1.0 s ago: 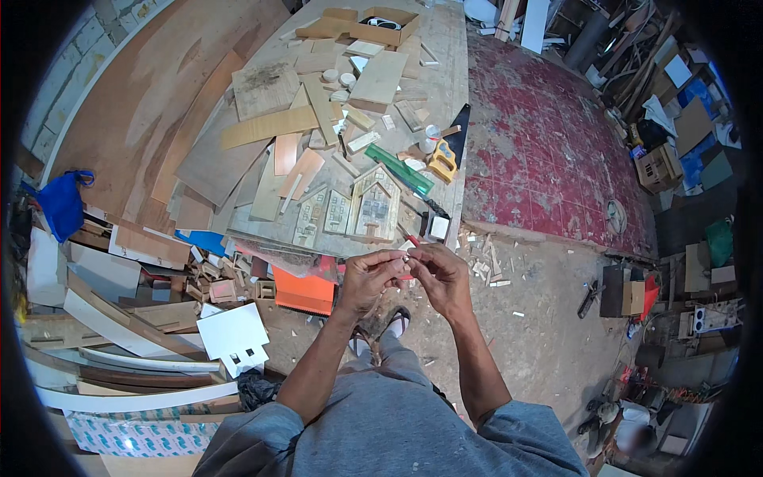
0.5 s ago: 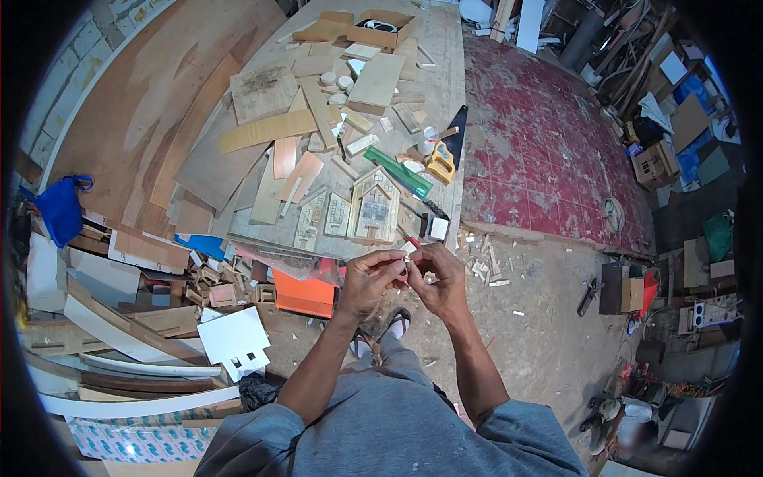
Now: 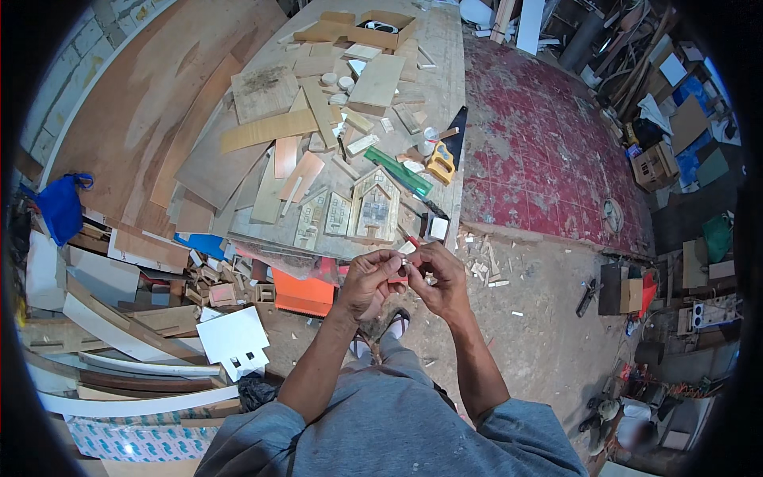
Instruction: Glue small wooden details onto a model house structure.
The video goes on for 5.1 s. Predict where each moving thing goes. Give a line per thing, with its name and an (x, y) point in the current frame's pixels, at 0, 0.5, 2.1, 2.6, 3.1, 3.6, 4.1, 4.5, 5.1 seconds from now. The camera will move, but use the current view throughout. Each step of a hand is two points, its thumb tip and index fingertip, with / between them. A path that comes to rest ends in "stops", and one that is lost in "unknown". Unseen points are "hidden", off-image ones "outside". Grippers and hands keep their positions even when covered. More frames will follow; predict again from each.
red utility knife: (414, 241) (414, 241) (412, 243) (427, 264) (409, 272) stops
right hand: (409, 267)/(412, 259) (412, 272)/(415, 262) (423, 256)/(424, 248) (428, 273)/(428, 266) (415, 277)/(407, 277) stops

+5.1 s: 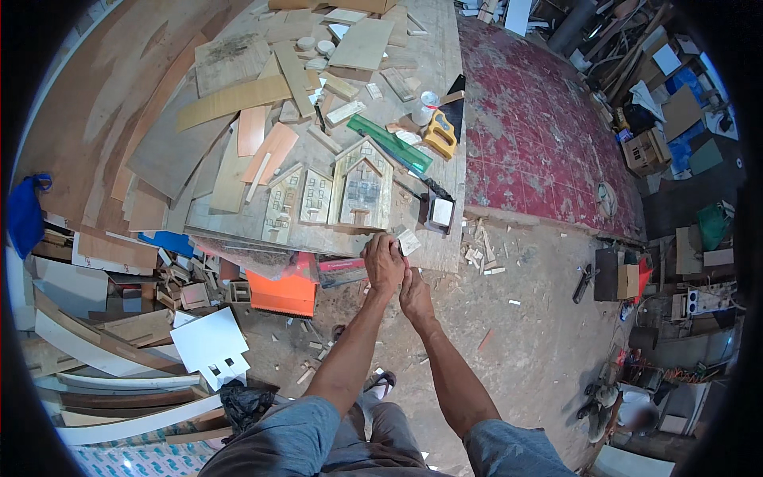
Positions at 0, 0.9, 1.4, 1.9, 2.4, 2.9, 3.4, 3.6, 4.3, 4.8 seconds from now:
red utility knife: (405, 262) (408, 261) (408, 261) (404, 265) (406, 264) (404, 264) (405, 265) (411, 264) (420, 235) (407, 203)
small thin wooden strip: hidden hidden hidden hidden hidden hidden hidden (394, 245) (323, 298) hidden
left hand: (394, 245)/(392, 240) (369, 246)/(372, 240) (391, 246)/(394, 241) (390, 245)/(393, 241) (391, 246)/(394, 241) (390, 245)/(393, 240) (391, 244)/(393, 243) (390, 244)/(392, 241) (331, 300)/(333, 296) (333, 280)/(332, 279)
right hand: (407, 271)/(405, 273) (411, 268)/(403, 275) (411, 269)/(404, 275) (409, 273)/(397, 280) (408, 273)/(404, 272) (406, 273)/(403, 274) (408, 273)/(405, 277) (414, 272)/(408, 276) (417, 250)/(426, 238) (409, 221)/(410, 208)

